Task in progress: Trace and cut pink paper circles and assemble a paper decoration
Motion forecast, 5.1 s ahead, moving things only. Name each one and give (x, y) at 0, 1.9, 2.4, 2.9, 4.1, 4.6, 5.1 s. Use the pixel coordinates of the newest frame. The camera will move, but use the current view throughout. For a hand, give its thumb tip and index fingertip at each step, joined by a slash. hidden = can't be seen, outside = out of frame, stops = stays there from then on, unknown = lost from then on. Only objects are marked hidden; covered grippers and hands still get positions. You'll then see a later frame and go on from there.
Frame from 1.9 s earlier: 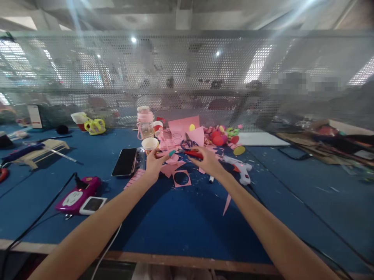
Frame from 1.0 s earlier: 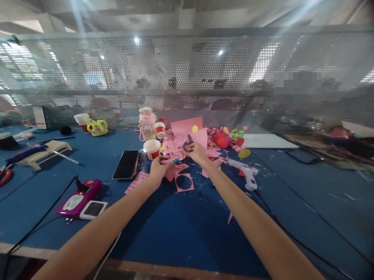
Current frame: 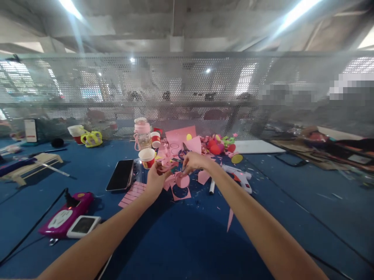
pink paper circle: (182, 180) (182, 188) stops
white hot glue gun: (241, 177) (241, 177) (241, 177) (241, 177) (241, 177) (234, 171) hidden
pink paper stem decoration: (167, 162) (165, 159) (166, 159) (167, 161) (173, 164) (178, 171) (175, 170)
left hand: (173, 170)/(166, 165) (173, 167)/(166, 162) (174, 168)/(167, 163) (174, 169)/(167, 164) (179, 172)/(172, 167) (183, 179)/(177, 172) (180, 177)/(174, 172)

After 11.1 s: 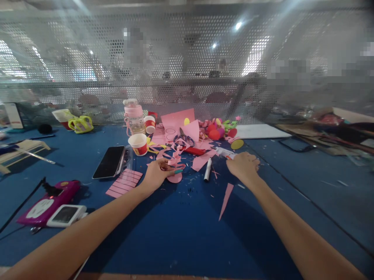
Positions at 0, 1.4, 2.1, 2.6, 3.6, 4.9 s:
pink paper circle: (175, 177) (175, 177) (177, 177) (182, 173) (181, 173) (182, 177)
pink paper stem decoration: (175, 160) hidden (177, 159) (188, 156) (188, 158) (185, 159)
right hand: (230, 162)/(246, 155) (199, 152)/(208, 144) (173, 163)/(177, 159) (184, 158)/(188, 154) (183, 163)/(187, 160) (180, 166)/(182, 163)

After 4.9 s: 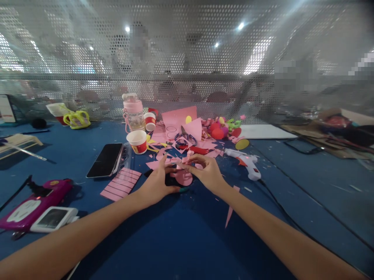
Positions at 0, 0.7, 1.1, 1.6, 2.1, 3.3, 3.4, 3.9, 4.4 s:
pink paper circle: (184, 178) (184, 178) (184, 174) (183, 168) (183, 167) (201, 157) (202, 157) (189, 162) (185, 164)
pink paper stem decoration: (188, 159) (188, 159) (190, 155) (196, 153) (197, 152) (204, 145) (204, 145) (200, 149) (205, 147)
left hand: (182, 190)/(173, 155) (181, 190)/(173, 154) (182, 184)/(170, 151) (178, 180)/(181, 161) (175, 180)/(179, 161) (175, 167)/(173, 162) (176, 170)/(172, 164) (175, 169)/(172, 156) (178, 178)/(180, 158)
right hand: (183, 166)/(185, 163) (182, 165)/(186, 166) (187, 160)/(190, 160) (192, 155)/(196, 154) (192, 155)/(196, 154) (204, 146)/(200, 144) (203, 148)/(199, 144) (202, 144)/(201, 146) (198, 150)/(203, 151)

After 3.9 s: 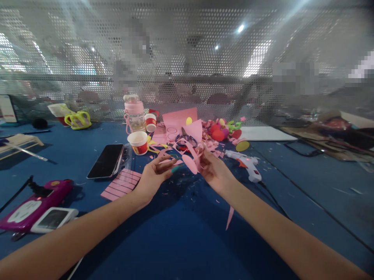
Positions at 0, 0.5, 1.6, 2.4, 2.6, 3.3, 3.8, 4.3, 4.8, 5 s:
pink paper circle: (190, 163) (186, 165) (197, 162) (203, 158) (203, 158) (202, 158) (201, 159) (190, 162) (183, 164) (184, 164)
left hand: (176, 171)/(173, 158) (179, 179)/(181, 159) (174, 167)/(169, 165) (176, 168)/(172, 170) (177, 168)/(173, 163) (186, 196)/(184, 168) (188, 200)/(185, 169) (176, 188)/(176, 153) (174, 195)/(182, 156) (172, 187)/(180, 156)
right hand: (203, 146)/(203, 147) (199, 152)/(204, 153) (203, 146)/(204, 148) (201, 155)/(201, 148) (200, 154)/(201, 148) (201, 154)/(203, 147) (202, 154)/(204, 149) (203, 151)/(203, 150) (201, 150)/(206, 152) (199, 154)/(203, 154)

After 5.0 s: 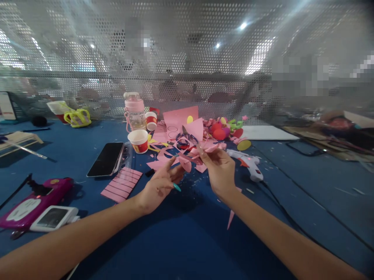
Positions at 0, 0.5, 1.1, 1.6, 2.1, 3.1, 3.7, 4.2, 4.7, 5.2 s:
pink paper circle: (185, 163) (185, 164) (186, 165) (187, 164) (187, 164) (196, 162) (186, 168) stops
left hand: (173, 186)/(181, 154) (175, 182)/(181, 155) (175, 182)/(180, 155) (176, 182)/(181, 155) (177, 183)/(180, 156) (180, 172)/(176, 171) (182, 182)/(182, 159) (180, 179)/(182, 159) (179, 181)/(184, 164) (174, 178)/(183, 161)
right hand: (200, 152)/(205, 153) (201, 152)/(206, 152) (202, 151)/(206, 152) (202, 151)/(206, 152) (202, 150)/(207, 152) (207, 146)/(208, 151) (199, 156)/(202, 157) (199, 155)/(201, 158) (198, 156)/(200, 159) (197, 158)/(201, 160)

